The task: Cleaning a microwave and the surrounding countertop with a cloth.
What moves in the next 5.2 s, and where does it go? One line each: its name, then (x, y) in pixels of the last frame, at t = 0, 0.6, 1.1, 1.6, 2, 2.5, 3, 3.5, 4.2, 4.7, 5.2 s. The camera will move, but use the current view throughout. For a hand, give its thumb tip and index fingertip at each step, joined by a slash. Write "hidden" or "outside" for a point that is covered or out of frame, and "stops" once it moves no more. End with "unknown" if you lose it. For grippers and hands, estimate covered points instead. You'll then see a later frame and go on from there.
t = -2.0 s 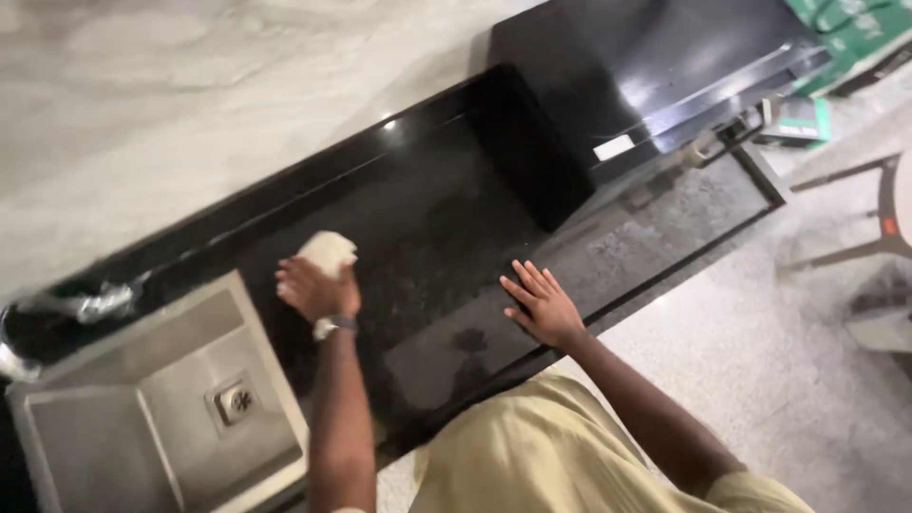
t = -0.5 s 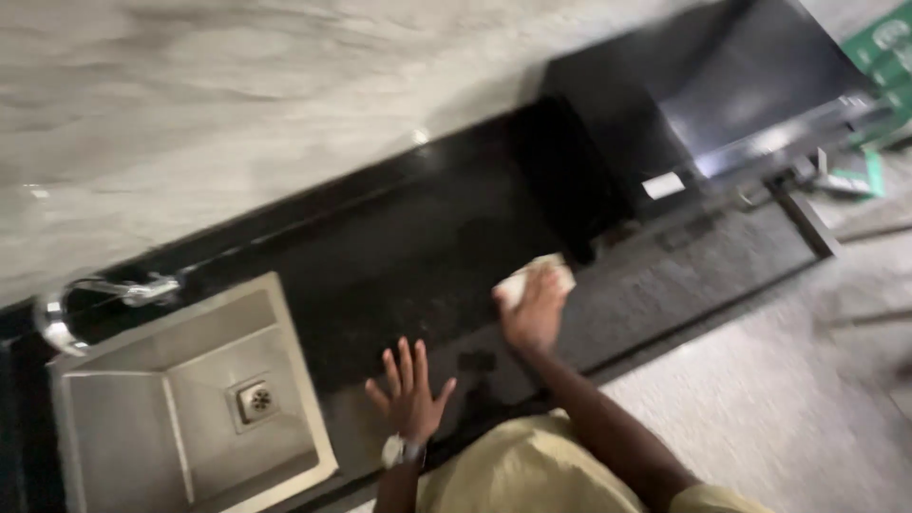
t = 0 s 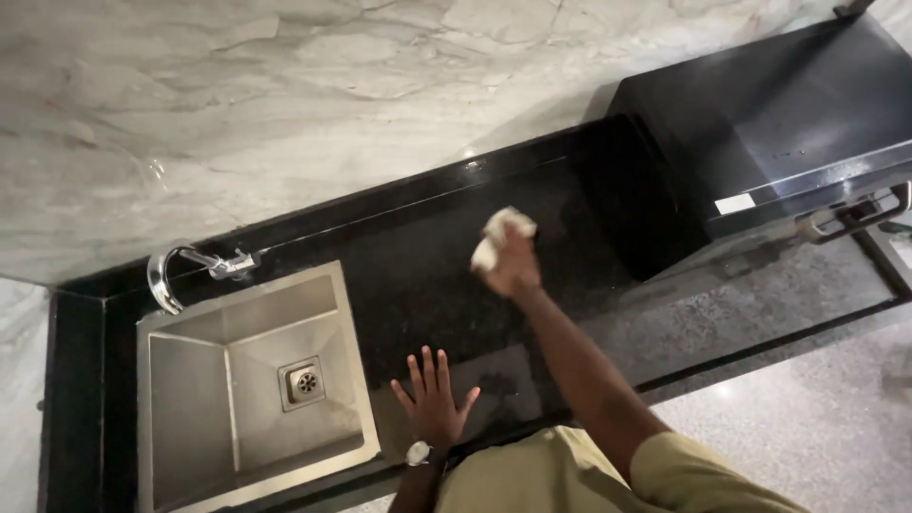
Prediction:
white cleaning cloth: (503, 238) (578, 250) (444, 344) (565, 280) (420, 377) (412, 388) (443, 425) (527, 407) (317, 466) outside (232, 494)
left hand: (476, 386)/(437, 349) (461, 377)/(431, 346) (464, 394)/(437, 356) (473, 402)/(444, 359) (418, 386)/(406, 360) (434, 392)/(417, 358) (456, 444)/(461, 409) (536, 421)/(538, 391) (330, 481)/(324, 458) outside (254, 507)/(242, 485)
right hand: (478, 264)/(496, 228) (556, 252)/(576, 225) (446, 378)/(432, 344) (545, 287)/(562, 259) (422, 399)/(412, 365) (501, 379)/(493, 358) (529, 378)/(521, 358) (544, 409)/(537, 372) (324, 497)/(298, 466) outside (251, 506)/(223, 489)

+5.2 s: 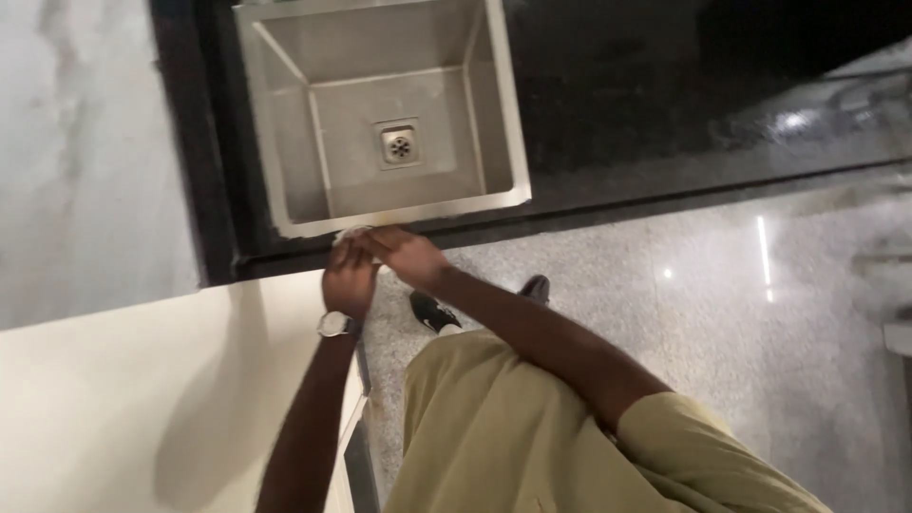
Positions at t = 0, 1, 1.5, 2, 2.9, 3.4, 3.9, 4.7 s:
white cleaning cloth: (358, 242) (664, 206) (645, 217) (679, 192) (719, 115) (573, 186) (706, 176) (786, 198)
left hand: (375, 260)/(364, 237) (654, 221)/(656, 203) (659, 225)/(631, 197) (680, 205)/(684, 181) (738, 149)/(722, 100) (597, 212)/(561, 173) (721, 220)/(700, 159) (755, 223)/(765, 197)
right hand: (381, 257)/(356, 233) (695, 225)/(698, 195) (667, 232)/(677, 208) (682, 213)/(712, 179) (711, 134)/(739, 96) (580, 202)/(579, 156) (707, 207)/(725, 159) (772, 228)/(774, 200)

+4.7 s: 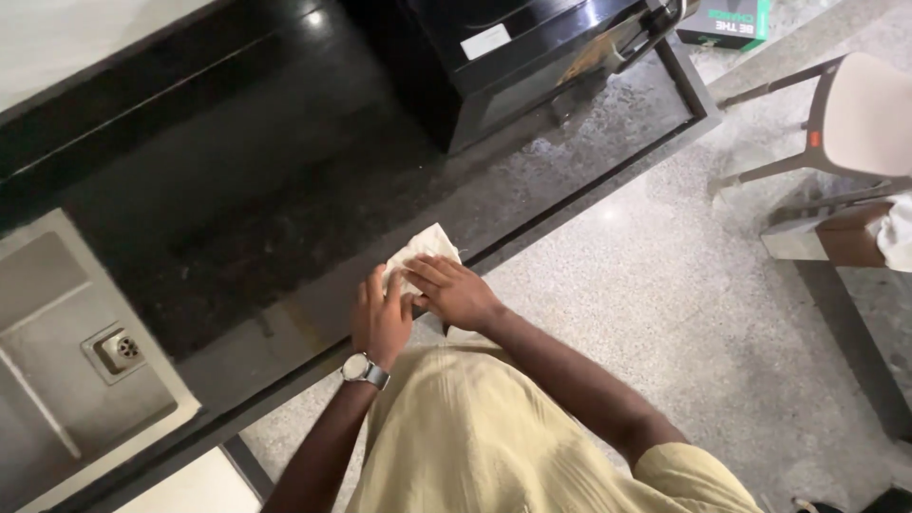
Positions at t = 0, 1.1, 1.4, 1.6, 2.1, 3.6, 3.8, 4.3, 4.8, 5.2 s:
white cleaning cloth: (423, 261) (548, 188) (390, 250) (359, 293) (495, 237) (407, 278) (466, 212) (610, 133) (571, 119) (470, 207)
left hand: (410, 297)/(404, 269) (528, 217)/(527, 213) (389, 275)/(387, 269) (352, 307)/(349, 304) (481, 253)/(479, 254) (426, 304)/(388, 286) (493, 253)/(445, 222) (605, 184)/(577, 157) (444, 259)/(409, 251) (445, 257)/(410, 247)
right hand: (415, 302)/(407, 272) (537, 230)/(523, 204) (397, 272)/(388, 263) (364, 309)/(362, 295) (500, 267)/(497, 250) (417, 303)/(397, 280) (473, 239)/(453, 214) (615, 129)/(602, 117) (541, 124)/(571, 90) (473, 217)/(466, 175)

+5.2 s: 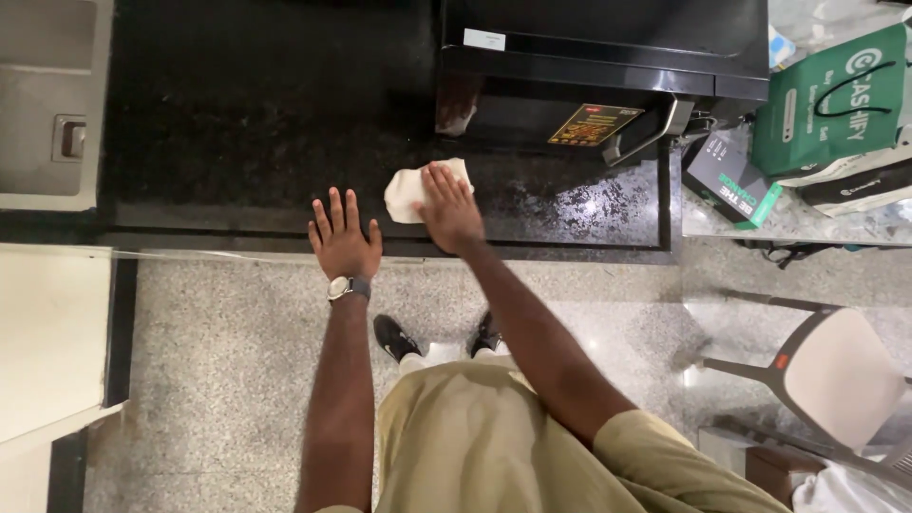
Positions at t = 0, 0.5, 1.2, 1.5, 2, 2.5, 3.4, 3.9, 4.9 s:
white cleaning cloth: (425, 191) (627, 189) (434, 226) (440, 229) (499, 239) (730, 50) outside outside outside
left hand: (374, 218)/(348, 188) (371, 217)/(347, 184) (405, 216)/(397, 208) (452, 241)/(445, 226) (490, 255)/(492, 230) (583, 30)/(578, 12) (590, 31)/outside (595, 29)/outside (608, 11)/outside
right hand: (421, 200)/(438, 162) (614, 200)/(641, 176) (419, 256)/(429, 225) (444, 264)/(443, 237) (489, 260)/(491, 241) (720, 75)/(759, 45) outside (694, 8)/outside outside

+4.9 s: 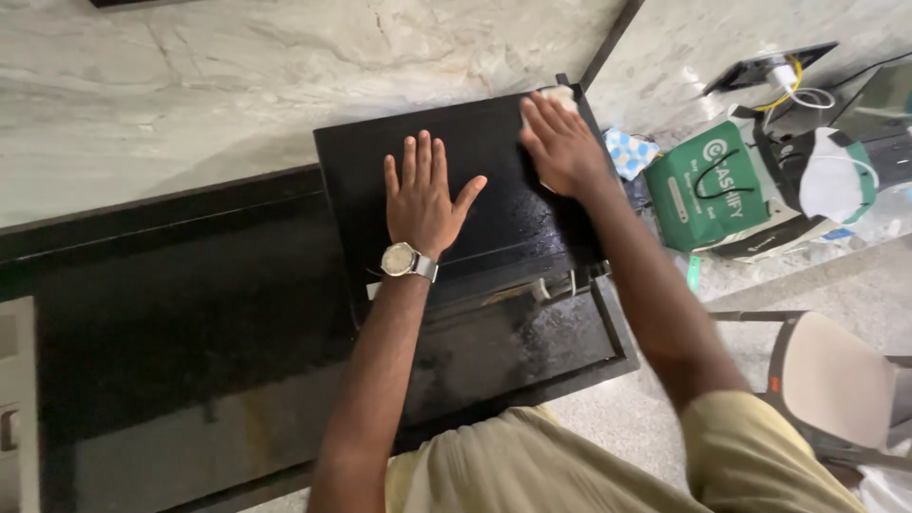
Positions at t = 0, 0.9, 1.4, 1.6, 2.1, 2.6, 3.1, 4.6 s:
white cleaning cloth: (556, 121) (433, 149) (350, 172) (362, 229) (382, 247) (379, 217) (551, 178) (590, 192)
left hand: (483, 180)/(435, 137) (472, 153)/(447, 118) (401, 184)/(367, 138) (422, 246)/(381, 190) (452, 272)/(403, 216) (336, 242)/(327, 216) (387, 250)/(345, 217) (391, 248)/(344, 215)
right hand: (524, 136)/(525, 101) (499, 138)/(499, 122) (499, 133)/(496, 123) (496, 133)/(493, 123) (473, 150)/(467, 131) (359, 269)/(348, 218) (519, 177)/(528, 141) (576, 187)/(602, 153)

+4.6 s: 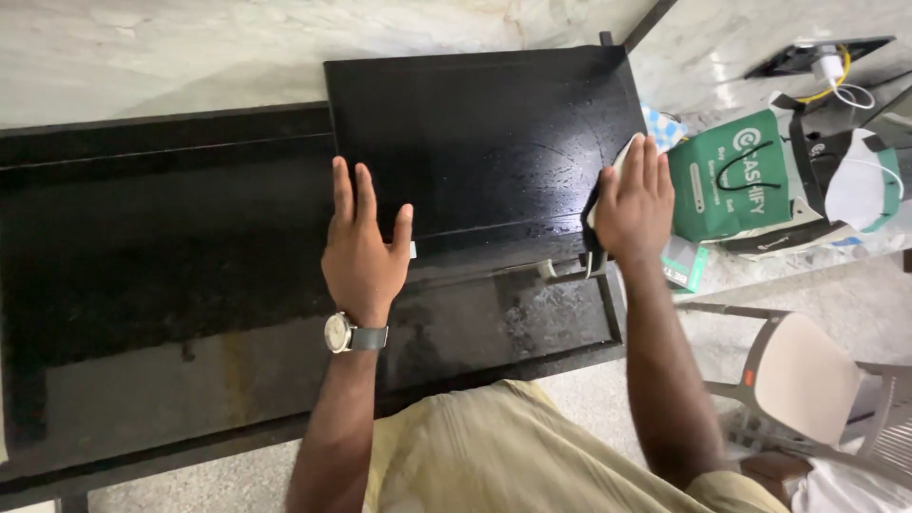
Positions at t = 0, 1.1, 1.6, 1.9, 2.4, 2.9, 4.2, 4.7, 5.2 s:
white cleaning cloth: (621, 177) (522, 205) (608, 193) (481, 204) (357, 235) (360, 245) (390, 167) (383, 263) (323, 278)
left hand: (409, 207)/(364, 164) (537, 238)/(529, 205) (656, 244)/(616, 195) (542, 257)/(495, 205) (357, 279)/(351, 230) (352, 241)/(326, 188) (379, 159)/(389, 150) (372, 239)/(378, 230) (307, 255)/(319, 238)
right hand: (609, 169)/(641, 137) (487, 259)/(486, 212) (566, 248)/(571, 203) (465, 259)/(462, 221) (357, 279)/(347, 247) (340, 229)/(334, 206) (352, 108)/(350, 87) (315, 124)/(318, 99) (308, 300)/(303, 266)

